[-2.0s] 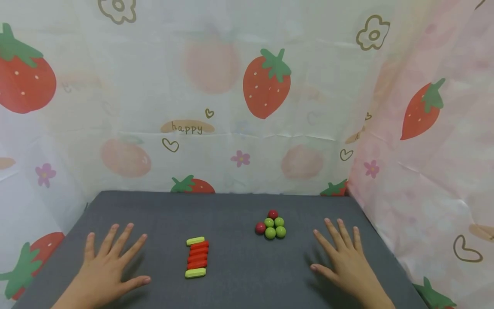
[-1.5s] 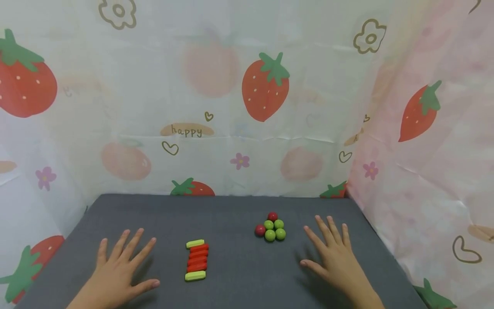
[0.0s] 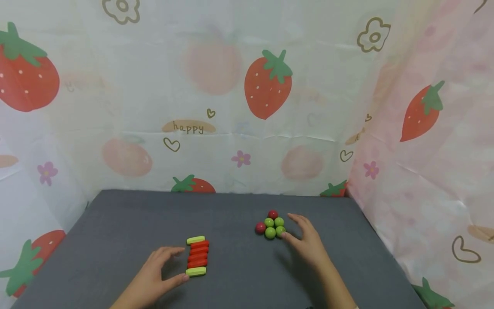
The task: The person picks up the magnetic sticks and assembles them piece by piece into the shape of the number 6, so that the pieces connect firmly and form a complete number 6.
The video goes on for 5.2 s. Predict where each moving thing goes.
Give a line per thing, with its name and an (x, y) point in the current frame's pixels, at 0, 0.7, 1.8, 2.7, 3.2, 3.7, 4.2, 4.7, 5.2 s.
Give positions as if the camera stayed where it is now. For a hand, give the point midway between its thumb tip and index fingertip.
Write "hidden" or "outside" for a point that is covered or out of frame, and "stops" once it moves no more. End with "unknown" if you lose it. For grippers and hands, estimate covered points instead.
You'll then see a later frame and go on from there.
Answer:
yellow-green magnetic stick: (196, 271) (196, 271) (196, 273) (204, 258) (218, 248) (231, 244) (242, 246) (249, 251) (250, 252)
green magnetic ball: (280, 232) (280, 232) (281, 231) (281, 230) (273, 239) (266, 247) (263, 250) stops
left hand: (190, 255) (191, 263) (191, 266) (199, 252) (213, 243) (226, 239) (236, 240) (242, 244) (243, 245)
right hand: (279, 219) (277, 222) (275, 225) (276, 225) (268, 234) (261, 240) (259, 243) stops

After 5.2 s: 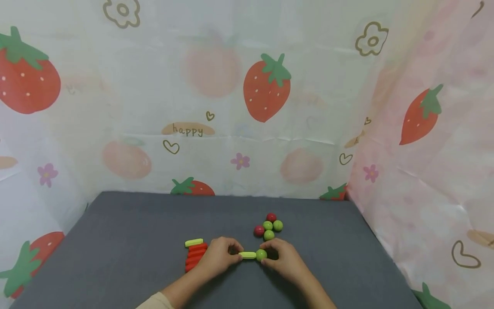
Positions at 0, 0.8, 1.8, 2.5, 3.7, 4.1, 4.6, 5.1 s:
red magnetic ball: (259, 231) (259, 231) (259, 231) (259, 231) (238, 238) (232, 245) (235, 255) (235, 256)
left hand: (241, 248) (248, 250) (247, 227) (256, 224) (237, 233) (232, 241) (235, 249) (235, 251)

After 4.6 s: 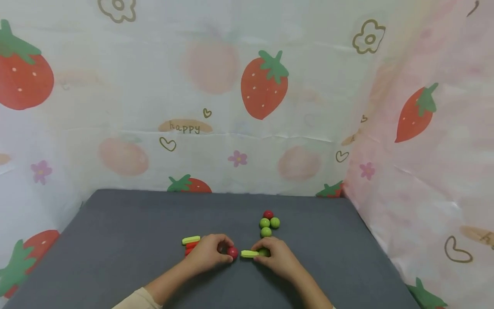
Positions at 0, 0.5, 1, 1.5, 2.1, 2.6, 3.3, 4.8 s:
red magnetic stick: (194, 264) (194, 264) (194, 264) (194, 264) (194, 264) (193, 264) (195, 264) (218, 262)
left hand: (232, 246) (232, 248) (225, 243) (207, 243) (194, 255) (191, 258) (193, 259) (215, 260)

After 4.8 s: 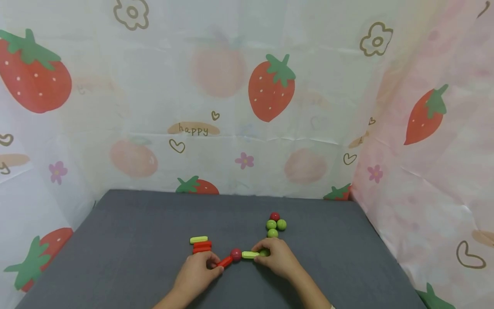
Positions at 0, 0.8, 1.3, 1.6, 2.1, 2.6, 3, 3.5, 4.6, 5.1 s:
red magnetic stick: (225, 263) (233, 263) (233, 266) (233, 266) (234, 267) (235, 266) stops
green magnetic ball: (272, 233) (272, 233) (272, 233) (272, 233) (272, 233) (272, 233) (272, 234) (271, 235) (256, 257) (245, 275)
left hand: (222, 260) (232, 262) (231, 260) (231, 260) stops
right hand: (250, 249) (250, 248) (249, 247) (250, 243) (267, 227) (271, 227) (269, 229) (267, 229) (253, 250) (242, 265)

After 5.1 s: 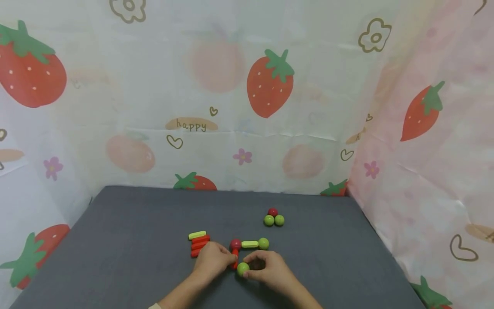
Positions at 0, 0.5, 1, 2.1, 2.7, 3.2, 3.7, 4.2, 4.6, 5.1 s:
yellow-green magnetic stick: (250, 245) (250, 245) (250, 245) (246, 238) (243, 236) (243, 233) stops
green magnetic ball: (264, 244) (264, 244) (264, 244) (259, 236) (256, 233) stops
red magnetic ball: (235, 245) (235, 245) (236, 244) (232, 240) (230, 237) (230, 236) stops
red magnetic stick: (235, 258) (237, 259) (236, 258) (232, 253) (231, 250) (230, 248) (230, 248) (229, 247) stops
green magnetic ball: (243, 270) (239, 277) (237, 274) (233, 269) (231, 265) (231, 263) (230, 263) (230, 263) (228, 261) (227, 259)
red magnetic stick: (196, 253) (196, 253) (196, 253) (196, 253) (196, 253) (201, 252) (201, 252) (204, 255) (208, 264) (216, 269)
left hand: (233, 253) (234, 254) (234, 253) (213, 245) (199, 247) (199, 248) (198, 248) (201, 251) (205, 261) (212, 265)
right hand: (240, 260) (236, 269) (235, 265) (233, 260) (230, 257) (230, 255) (230, 255) (229, 254) (228, 253) (227, 251)

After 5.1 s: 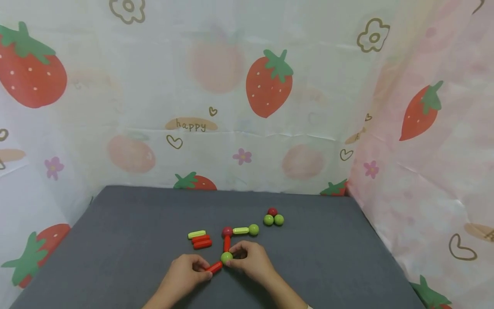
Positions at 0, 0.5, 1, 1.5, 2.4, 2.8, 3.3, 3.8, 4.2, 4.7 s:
red magnetic stick: (215, 268) (218, 269) (223, 270) (226, 271) (226, 274) (227, 274) (227, 273) (228, 273) (227, 271) (228, 267)
left hand: (211, 265) (215, 267) (222, 269) (226, 268) (226, 266) (226, 266) (226, 266) (226, 266) (226, 263) (227, 260)
right hand: (226, 250) (226, 250) (226, 249) (225, 249) (250, 226) (270, 211) (274, 213) (274, 214) (277, 214) (270, 221)

